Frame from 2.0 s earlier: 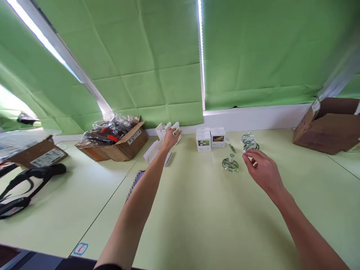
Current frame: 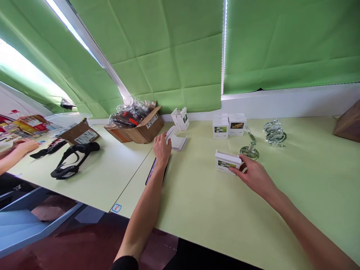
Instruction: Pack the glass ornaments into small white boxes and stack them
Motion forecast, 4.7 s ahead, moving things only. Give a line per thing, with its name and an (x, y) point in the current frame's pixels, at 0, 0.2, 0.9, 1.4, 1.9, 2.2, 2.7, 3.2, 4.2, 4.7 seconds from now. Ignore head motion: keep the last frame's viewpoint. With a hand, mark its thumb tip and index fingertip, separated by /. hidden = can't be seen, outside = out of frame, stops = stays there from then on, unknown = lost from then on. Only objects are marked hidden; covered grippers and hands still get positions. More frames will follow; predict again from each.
white folded cardboard insert: (175, 140) (175, 139) (174, 138) (187, 141) (220, 158) (228, 161) (222, 162) (214, 170) (261, 143) (241, 155)
left hand: (168, 140)/(168, 135) (168, 140)/(170, 139) (165, 134)/(167, 136) (176, 137)/(176, 138) (195, 162)/(198, 155) (215, 199)/(221, 165) (227, 192)/(206, 149) (208, 199)/(217, 156) (236, 181)/(216, 152) (246, 175)/(227, 146)
right hand: (230, 166)/(234, 163) (230, 166)/(234, 163) (230, 166)/(234, 162) (231, 165)/(234, 155) (227, 184)/(224, 171) (232, 177)/(222, 163) (224, 186)/(218, 181) (229, 192)/(232, 158) (256, 148)/(259, 144) (234, 165)/(239, 155)

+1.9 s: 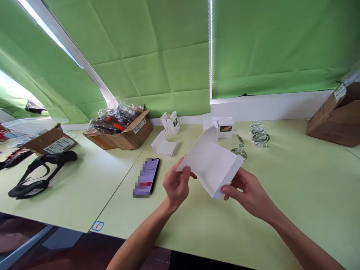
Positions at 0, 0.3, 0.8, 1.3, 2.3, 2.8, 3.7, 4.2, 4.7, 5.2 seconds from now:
small white box with green picture: (220, 166) (221, 166) (223, 166) (223, 166) (223, 166) (222, 168) (218, 178) (218, 170) (225, 177) (233, 190)
white folded cardboard insert: (211, 163) (219, 166) (214, 167) (206, 176) (249, 146) (232, 158) (228, 159) (234, 158) (255, 154) (245, 165)
left hand: (187, 168)/(189, 160) (208, 205)/(213, 170) (219, 196)/(197, 154) (201, 206)/(209, 160) (228, 184)/(207, 156) (237, 177)/(218, 149) (222, 174)/(222, 164) (221, 168)/(209, 150) (226, 180)/(218, 164) (232, 192)/(230, 171)
right hand: (219, 188)/(216, 175) (224, 181)/(213, 167) (216, 190)/(211, 186) (221, 197)/(223, 162) (244, 151)/(247, 146) (225, 168)/(230, 158) (224, 168)/(235, 152) (231, 160)/(235, 155) (253, 149)/(246, 146) (237, 169)/(243, 154)

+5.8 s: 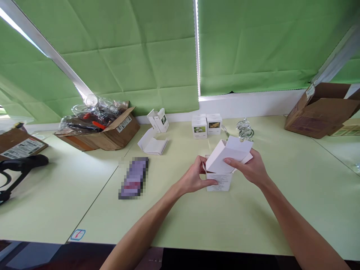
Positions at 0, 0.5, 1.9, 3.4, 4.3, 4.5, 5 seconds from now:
small white box with green picture: (219, 180) (221, 178) (222, 174) (219, 168) (224, 170) stops
white folded cardboard insert: (228, 156) (229, 157) (223, 163) (218, 158) (224, 162) stops
left hand: (218, 183)/(208, 168) (216, 177)/(212, 167) (215, 178)/(211, 153) (208, 161)/(212, 161) (217, 177)/(216, 161) stops
right hand: (225, 159)/(226, 150) (224, 159)/(230, 143) (222, 170)/(216, 163) (232, 166)/(224, 165) (226, 169)/(222, 162) (229, 169)/(226, 171) (231, 169)/(223, 174)

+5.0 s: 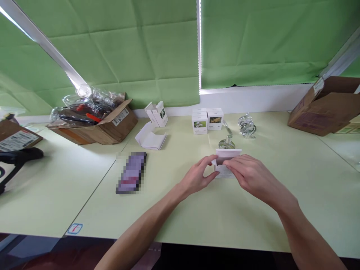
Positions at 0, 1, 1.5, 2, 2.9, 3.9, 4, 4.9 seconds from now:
round glass bottle ornament with silver cap: (227, 144) (228, 145) (228, 145) (238, 137) (214, 151) (215, 155) (215, 155) (211, 155)
small white box with green picture: (225, 167) (209, 152) (211, 156) (214, 156) (213, 159) (213, 163) (213, 163) (214, 158)
white folded cardboard insert: (225, 160) (211, 151) (211, 151) (211, 151) hidden hidden hidden hidden
left hand: (217, 173)/(218, 157) (200, 158)/(202, 149) (200, 149)/(206, 152) (208, 158)/(208, 155) (207, 158)/(208, 151) (213, 160)/(217, 159) (213, 161)/(217, 160) (213, 161)/(216, 153)
right hand: (232, 166)/(223, 171) (231, 147)/(232, 138) (228, 146)/(229, 147) (245, 140)/(244, 137) (219, 155)/(217, 152) (213, 156)/(213, 154) (213, 155)/(212, 154) (215, 156)/(213, 165)

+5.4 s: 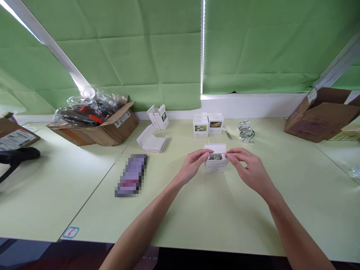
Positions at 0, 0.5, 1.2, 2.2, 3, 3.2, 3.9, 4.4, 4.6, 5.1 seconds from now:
small white box with green picture: (215, 162) (216, 162) (217, 164) (216, 163) (215, 159) (213, 157) (216, 160) (219, 134) (216, 129) (216, 128)
left hand: (208, 153)/(213, 154) (212, 158)/(213, 157) (208, 160)/(215, 155) (210, 167)/(215, 158) (210, 167)/(205, 155) (212, 167)/(208, 161) (208, 167)/(208, 156) (206, 170)/(209, 167) stops
right hand: (230, 155)/(225, 159) (227, 155)/(225, 156) (224, 163)/(219, 152) (225, 164)/(220, 156) (225, 164)/(225, 154) (214, 172)/(214, 156) (218, 165)/(219, 160) (221, 139)/(221, 136) (219, 136)/(219, 135) (217, 138)/(218, 137)

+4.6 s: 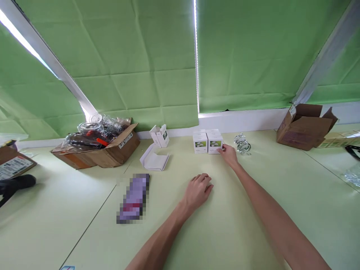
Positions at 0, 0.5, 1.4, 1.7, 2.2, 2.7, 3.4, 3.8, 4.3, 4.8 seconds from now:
round clear glass bottle ornament: (244, 146) (244, 146) (244, 146) (244, 146) (244, 146) (243, 145) (232, 149) (215, 174) stops
left hand: (209, 186)/(212, 183) (209, 185)/(211, 183) (179, 158)/(178, 154) (175, 146)/(173, 143) (187, 155)/(186, 156) (192, 160)/(190, 161) (199, 162)/(198, 163) (216, 180)/(213, 175) (216, 180)/(210, 179) (216, 181)/(210, 180)
right hand: (218, 150)/(218, 149) (217, 152)/(218, 150) (213, 174)/(218, 181) (212, 173)/(218, 180) (251, 148)/(253, 142) (238, 148)/(243, 142) (231, 152)/(233, 151) (216, 178)/(214, 176) (251, 152)/(249, 149) (243, 151)/(241, 151)

